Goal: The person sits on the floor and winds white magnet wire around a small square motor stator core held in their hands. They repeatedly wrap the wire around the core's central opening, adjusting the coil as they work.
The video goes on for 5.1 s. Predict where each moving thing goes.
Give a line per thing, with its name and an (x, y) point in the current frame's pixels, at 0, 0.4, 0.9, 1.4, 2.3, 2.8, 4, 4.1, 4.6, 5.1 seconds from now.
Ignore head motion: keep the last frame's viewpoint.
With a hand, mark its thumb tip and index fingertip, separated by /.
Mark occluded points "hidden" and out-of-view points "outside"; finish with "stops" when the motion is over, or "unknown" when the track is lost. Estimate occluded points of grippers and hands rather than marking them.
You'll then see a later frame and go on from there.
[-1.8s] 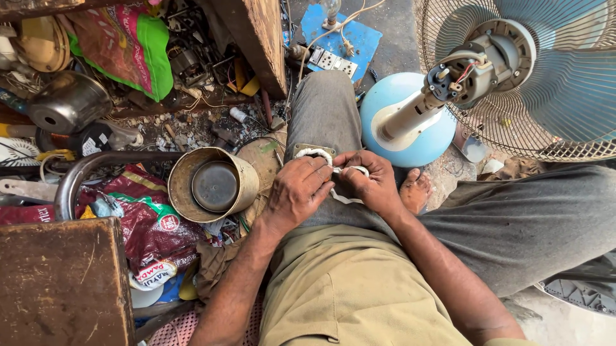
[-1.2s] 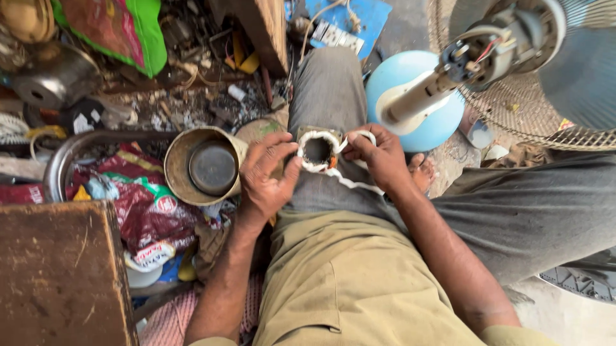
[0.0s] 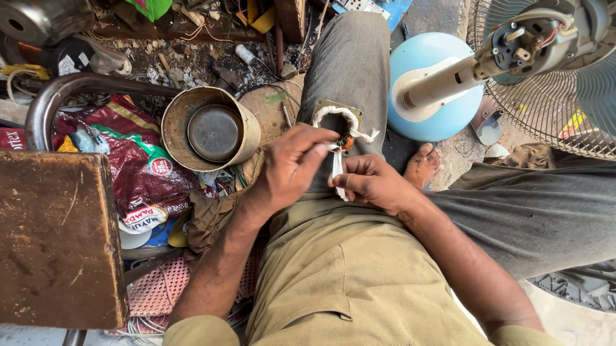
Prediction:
square motor stator core: (335, 125) (332, 127) (332, 126) (333, 125) (330, 129) (346, 133) (357, 155) (357, 157) (347, 157) (341, 110)
white binding tape: (338, 166) (337, 167) (336, 183) (341, 173) (348, 156) (371, 154) (391, 198) (392, 203) (394, 204) (364, 145)
left hand: (322, 152)/(329, 143) (330, 184)/(342, 174) (323, 189)/(332, 183) (340, 203)/(349, 195) (316, 170)/(306, 125) (349, 160)/(330, 95) (358, 190)/(341, 130) (356, 186)/(343, 131) (358, 189)/(328, 119) (348, 138)/(330, 79)
right hand: (335, 180)/(337, 189) (344, 196)/(348, 190) (338, 166)/(329, 148) (321, 165)/(316, 150) (350, 164)/(350, 168) (373, 159)/(371, 161) (402, 211)/(399, 203) (399, 217)/(397, 206) (401, 218)/(399, 209) (368, 160)/(368, 165)

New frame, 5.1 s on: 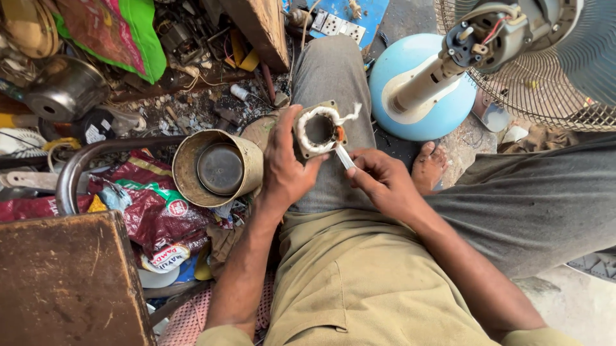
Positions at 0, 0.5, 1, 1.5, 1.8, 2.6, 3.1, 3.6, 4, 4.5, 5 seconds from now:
square motor stator core: (320, 129) (322, 129) (321, 120) (321, 120) (321, 120) (321, 120) (321, 120) (321, 120) (324, 111) (372, 79) (369, 78)
white binding tape: (345, 159) (348, 158) (347, 160) (349, 204) (341, 223) (343, 147) (354, 142) (350, 149) (349, 138) (403, 108) (400, 109)
left hand: (327, 155)/(293, 106) (324, 158)/(297, 111) (318, 162)/(296, 124) (341, 223)/(333, 206) (328, 240)/(330, 215) (344, 188)/(342, 163) (359, 171)/(360, 156) (363, 163)/(361, 155) (321, 87)/(315, 80) (388, 38)/(389, 26) (385, 31)/(385, 24)
right hand: (350, 173)/(353, 176) (358, 172)/(356, 180) (356, 178)/(359, 189) (390, 206)/(386, 194) (401, 206)/(398, 199) (351, 190)/(350, 189) (379, 190)/(373, 188) (374, 179)/(372, 179) (388, 157)/(396, 116) (446, 134)/(437, 87) (448, 141)/(434, 98)

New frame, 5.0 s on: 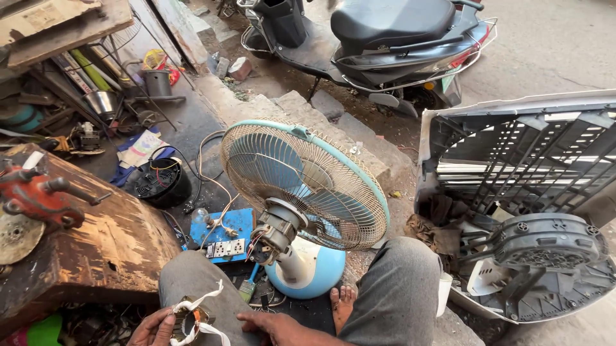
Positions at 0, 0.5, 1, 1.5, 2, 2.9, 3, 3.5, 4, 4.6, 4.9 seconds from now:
square motor stator core: (188, 322) (185, 336) outside outside outside outside outside outside outside outside outside
white binding tape: (216, 333) (216, 345) outside outside outside outside outside outside outside outside outside
left hand: (172, 297)/(175, 290) (169, 316)/(167, 306) outside outside outside outside outside outside outside outside outside
right hand: (247, 342)/(234, 311) outside/(231, 318) outside outside outside outside outside outside outside outside outside

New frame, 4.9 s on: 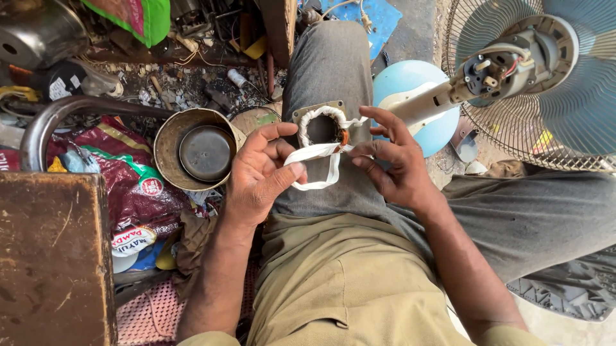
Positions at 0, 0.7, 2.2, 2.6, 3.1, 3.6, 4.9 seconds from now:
white binding tape: (310, 159) (318, 117) (316, 106) (394, 209) (349, 147) (346, 158) (346, 213)
left hand: (299, 167)/(294, 129) (344, 186)/(322, 157) (338, 150)/(334, 137) (337, 147)/(336, 133) (344, 149)/(342, 136) (330, 160)/(330, 140) (338, 210)/(335, 208)
right hand: (354, 164)/(349, 153) (336, 166)/(342, 155) (352, 160)/(361, 144) (458, 287)/(455, 282) (346, 166)/(355, 159) (348, 177)/(360, 179) (361, 214)/(361, 207)

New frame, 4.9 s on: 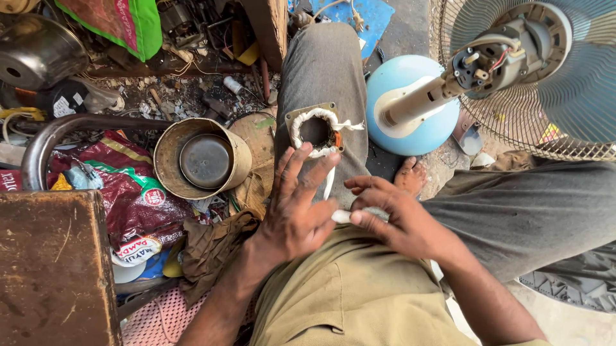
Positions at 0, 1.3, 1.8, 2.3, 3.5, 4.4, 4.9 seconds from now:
white binding tape: (340, 215) (320, 197) (331, 175) (316, 193) (361, 146) (317, 168) (308, 134)
left hand: (331, 212)/(328, 210) (311, 233)/(309, 199) (320, 197)/(327, 187) (303, 143)/(312, 138) (294, 170)/(289, 143) (318, 171)/(305, 136) (312, 140)/(286, 106)
right hand: (354, 216)/(355, 208) (338, 201)/(333, 194) (342, 194)/(340, 190) (328, 181)/(333, 186) (452, 170)/(460, 159) (329, 168)/(336, 159) (328, 154)/(329, 147)

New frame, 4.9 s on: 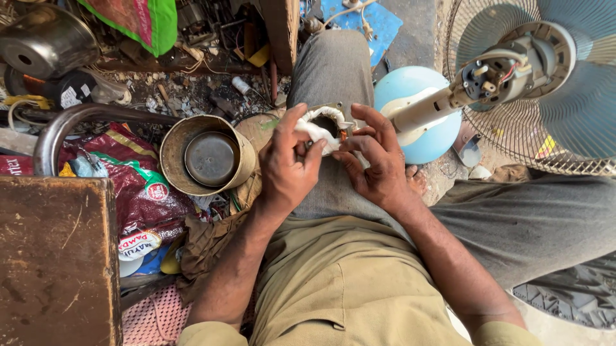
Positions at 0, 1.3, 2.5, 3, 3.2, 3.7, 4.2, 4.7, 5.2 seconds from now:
square motor stator core: (323, 129) (324, 128) (335, 124) (335, 128) (333, 129) (333, 124) (329, 126) (341, 124) (343, 124)
white binding tape: (320, 136) (389, 178) (340, 165) (339, 168) (339, 168) (336, 170) (337, 165) (370, 169) (382, 227)
left hand: (323, 141)/(301, 106) (336, 154)/(335, 141) (329, 156)/(335, 134) (327, 164)/(339, 158) (310, 157)/(313, 151) (336, 178)/(341, 143) (315, 150)/(321, 138) (340, 172)/(353, 149) (360, 247)/(364, 201)
right hand: (336, 156)/(339, 149) (440, 211)/(450, 188) (368, 144)/(356, 162) (360, 141)/(356, 159) (360, 141)/(357, 160) (356, 142)/(355, 159) (360, 135)/(361, 156) (395, 186)/(378, 187) (453, 247)/(448, 235)

